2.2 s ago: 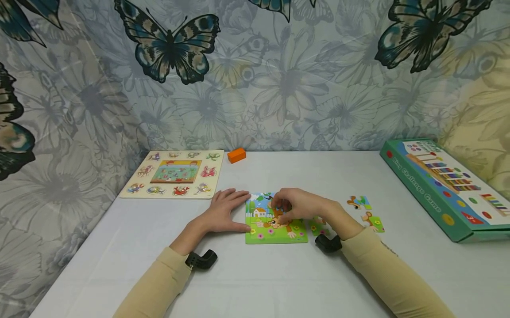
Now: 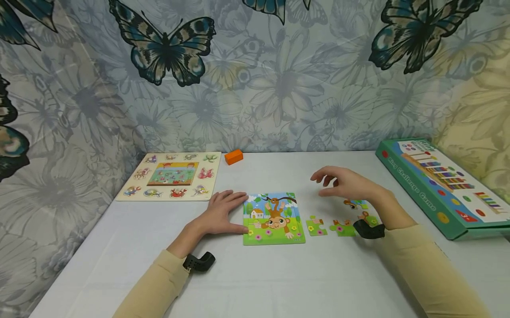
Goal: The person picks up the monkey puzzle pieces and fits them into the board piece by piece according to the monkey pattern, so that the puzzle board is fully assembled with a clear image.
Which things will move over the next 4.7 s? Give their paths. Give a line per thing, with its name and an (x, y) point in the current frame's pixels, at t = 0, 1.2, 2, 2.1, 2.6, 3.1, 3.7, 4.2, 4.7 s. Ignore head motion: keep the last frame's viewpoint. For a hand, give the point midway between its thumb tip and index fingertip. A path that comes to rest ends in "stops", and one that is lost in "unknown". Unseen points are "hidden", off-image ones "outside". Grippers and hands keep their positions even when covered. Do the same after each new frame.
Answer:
monkey eye and tree puzzle piece: (356, 204) (355, 201) (355, 201) (356, 201) (354, 202) (331, 203) (292, 211) (288, 213) (288, 215)
right hand: (322, 187) (359, 200) (359, 202) (360, 200) (362, 194) (337, 194) (300, 201) (290, 207) (290, 214)

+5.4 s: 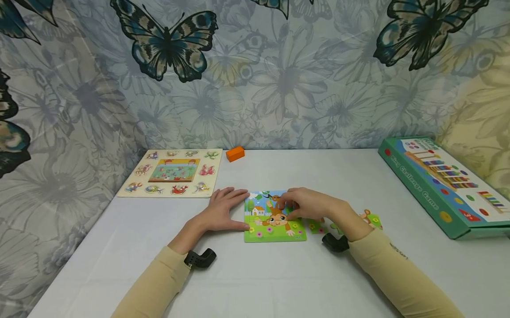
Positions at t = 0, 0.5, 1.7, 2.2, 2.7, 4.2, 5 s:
green corner puzzle piece with flowers: (317, 226) (317, 226) (317, 226) (317, 226) (317, 224) (298, 220) (258, 223)
right hand: (290, 217) (291, 216) (317, 206) (323, 221) (323, 224) (306, 211) (270, 214)

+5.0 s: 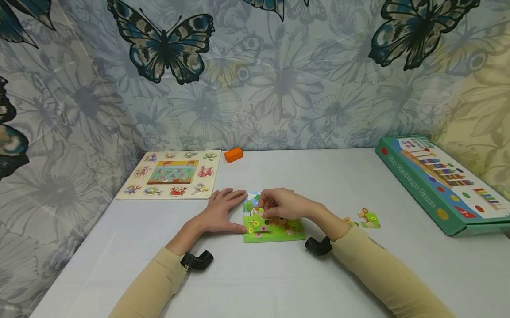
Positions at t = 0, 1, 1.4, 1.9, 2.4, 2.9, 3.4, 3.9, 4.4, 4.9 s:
right hand: (269, 214) (263, 227) (261, 231) (264, 225) (283, 207) (320, 200) (344, 213) (347, 225) (345, 226) (347, 222)

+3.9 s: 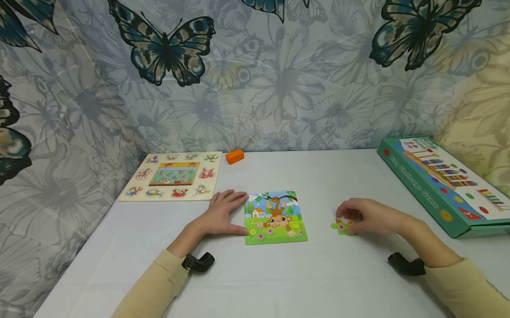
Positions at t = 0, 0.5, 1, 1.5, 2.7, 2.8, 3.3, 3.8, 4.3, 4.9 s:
green edge puzzle piece with pink flower: (345, 227) (345, 226) (346, 228) (324, 225) (274, 229) (274, 229) (275, 232) stops
right hand: (349, 227) (347, 228) (348, 223) (327, 219) (277, 227) (277, 228) (276, 232) (276, 233) (289, 219) (327, 201)

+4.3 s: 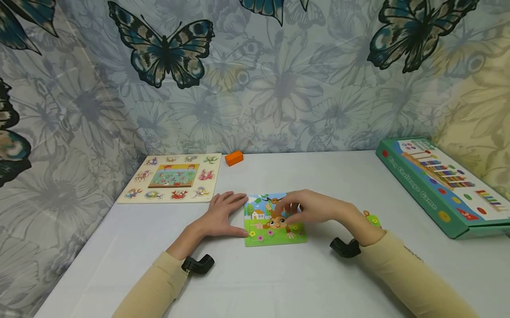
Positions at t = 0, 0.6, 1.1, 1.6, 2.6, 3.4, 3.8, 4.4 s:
green corner puzzle piece with monkey paw: (372, 220) (372, 220) (372, 220) (372, 220) (371, 222) (341, 217) (307, 219) (292, 228)
right hand: (288, 221) (326, 202) (356, 206) (376, 214) (378, 215) (349, 209) (316, 210) (299, 222)

